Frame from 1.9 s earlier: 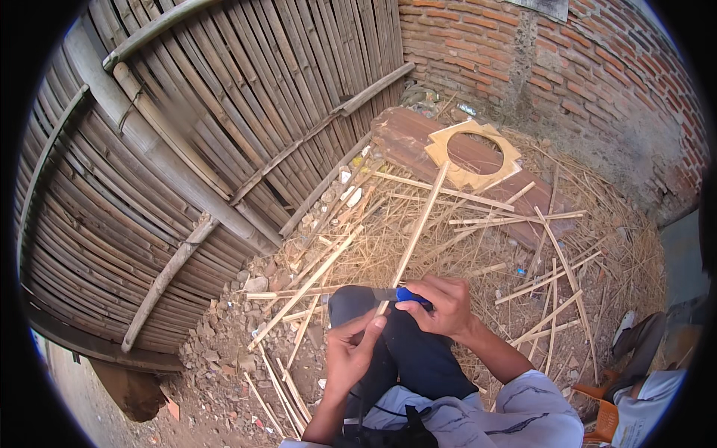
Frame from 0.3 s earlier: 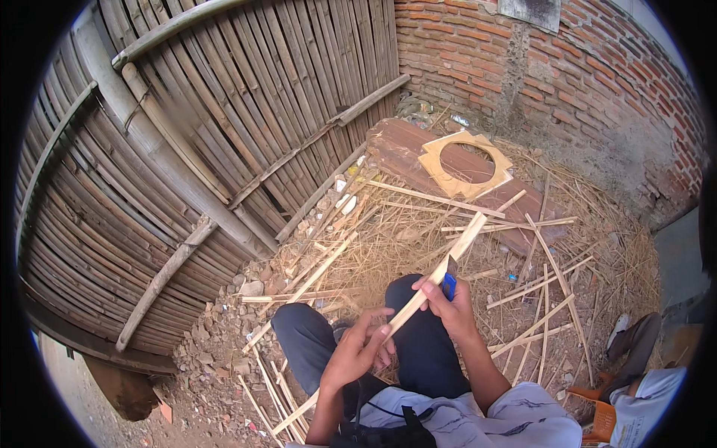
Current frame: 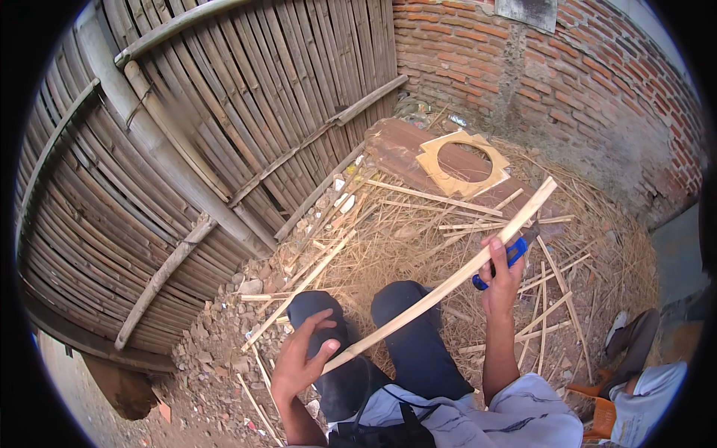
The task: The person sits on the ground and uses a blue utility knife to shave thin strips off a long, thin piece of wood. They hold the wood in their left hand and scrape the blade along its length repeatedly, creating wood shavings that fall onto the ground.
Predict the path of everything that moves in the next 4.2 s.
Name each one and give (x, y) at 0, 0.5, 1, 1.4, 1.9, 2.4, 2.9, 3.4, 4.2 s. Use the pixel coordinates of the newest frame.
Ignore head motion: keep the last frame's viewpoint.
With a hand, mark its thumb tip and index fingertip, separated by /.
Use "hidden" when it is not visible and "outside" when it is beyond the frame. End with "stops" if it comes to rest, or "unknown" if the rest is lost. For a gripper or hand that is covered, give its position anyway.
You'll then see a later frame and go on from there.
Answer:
long bamboo strip: (448, 287) (435, 258) (419, 274) (434, 227) (432, 212) (427, 213) (426, 203) (430, 216) (421, 210)
blue utility knife: (511, 255) (555, 233) (538, 239) (446, 274) (409, 296) (459, 225) (413, 289) (430, 261) (424, 283)
left hand: (340, 340)/(329, 311) (362, 326)/(340, 296) (369, 304)/(354, 288) (383, 307)/(373, 306) (391, 308)/(386, 307) (375, 313)/(369, 316) (375, 307)/(371, 315) (385, 315)/(373, 318) (379, 313)/(370, 318)
right hand: (496, 238)/(486, 243) (564, 210)/(551, 206) (550, 217)/(533, 211) (438, 277)/(446, 262) (398, 307)/(410, 288) (454, 229)/(462, 221) (405, 294)/(416, 278) (432, 257)/(441, 246) (416, 286)/(422, 276)

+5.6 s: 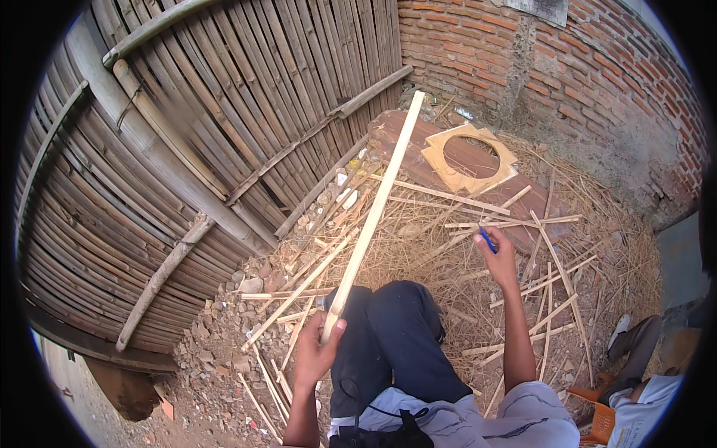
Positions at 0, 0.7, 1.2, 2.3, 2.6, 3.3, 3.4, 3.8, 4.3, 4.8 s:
long bamboo strip: (369, 230) (419, 206) (421, 209) (418, 210) (412, 209) (317, 233) (329, 223) (395, 215) (427, 226) (436, 222)
blue utility knife: (486, 239) (404, 295) (401, 293) (397, 293) (393, 288) (464, 237) (453, 243) (445, 240) (432, 250) (445, 254)
left hand: (342, 322)/(337, 328) (384, 312)/(382, 314) (383, 309)/(375, 314) (380, 313)/(371, 319) (368, 312)/(366, 325) (310, 326)/(315, 348) (316, 320)/(321, 344) (353, 316)/(362, 341) (377, 304)/(380, 304) (389, 304)/(397, 308)
right hand: (477, 236)/(479, 232) (396, 307)/(405, 289) (395, 302)/(403, 285) (388, 303)/(399, 287) (389, 293)/(399, 276) (453, 237)/(455, 239) (440, 244)/(443, 249) (425, 245)/(416, 232) (403, 260)/(397, 246) (409, 269)/(408, 243)

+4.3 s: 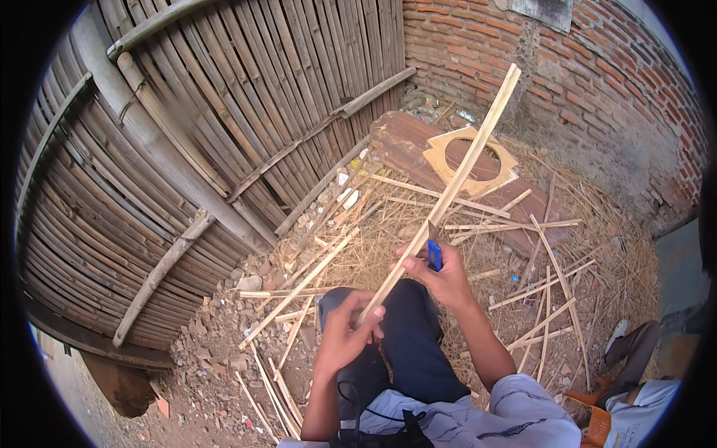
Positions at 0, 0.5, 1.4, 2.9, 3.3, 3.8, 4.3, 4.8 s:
long bamboo strip: (429, 227) (438, 223) (445, 212) (427, 211) (446, 234) (427, 210) (426, 217) (427, 257)
blue utility knife: (434, 251) (446, 255) (435, 294) (404, 303) (493, 202) (416, 298) (414, 283) (520, 177)
left hand: (378, 304)/(381, 304) (390, 304)/(398, 308) (393, 313)/(400, 317) (376, 323)/(384, 330) (365, 345)/(374, 358) (366, 319)/(367, 350) (371, 324)/(374, 333) (353, 351)/(350, 358)
right hand: (405, 260)/(399, 246) (411, 269)/(410, 244) (423, 304)/(433, 287) (395, 314)/(407, 295) (480, 206)/(483, 202) (404, 306)/(416, 287) (406, 289)/(418, 272) (506, 171)/(506, 175)

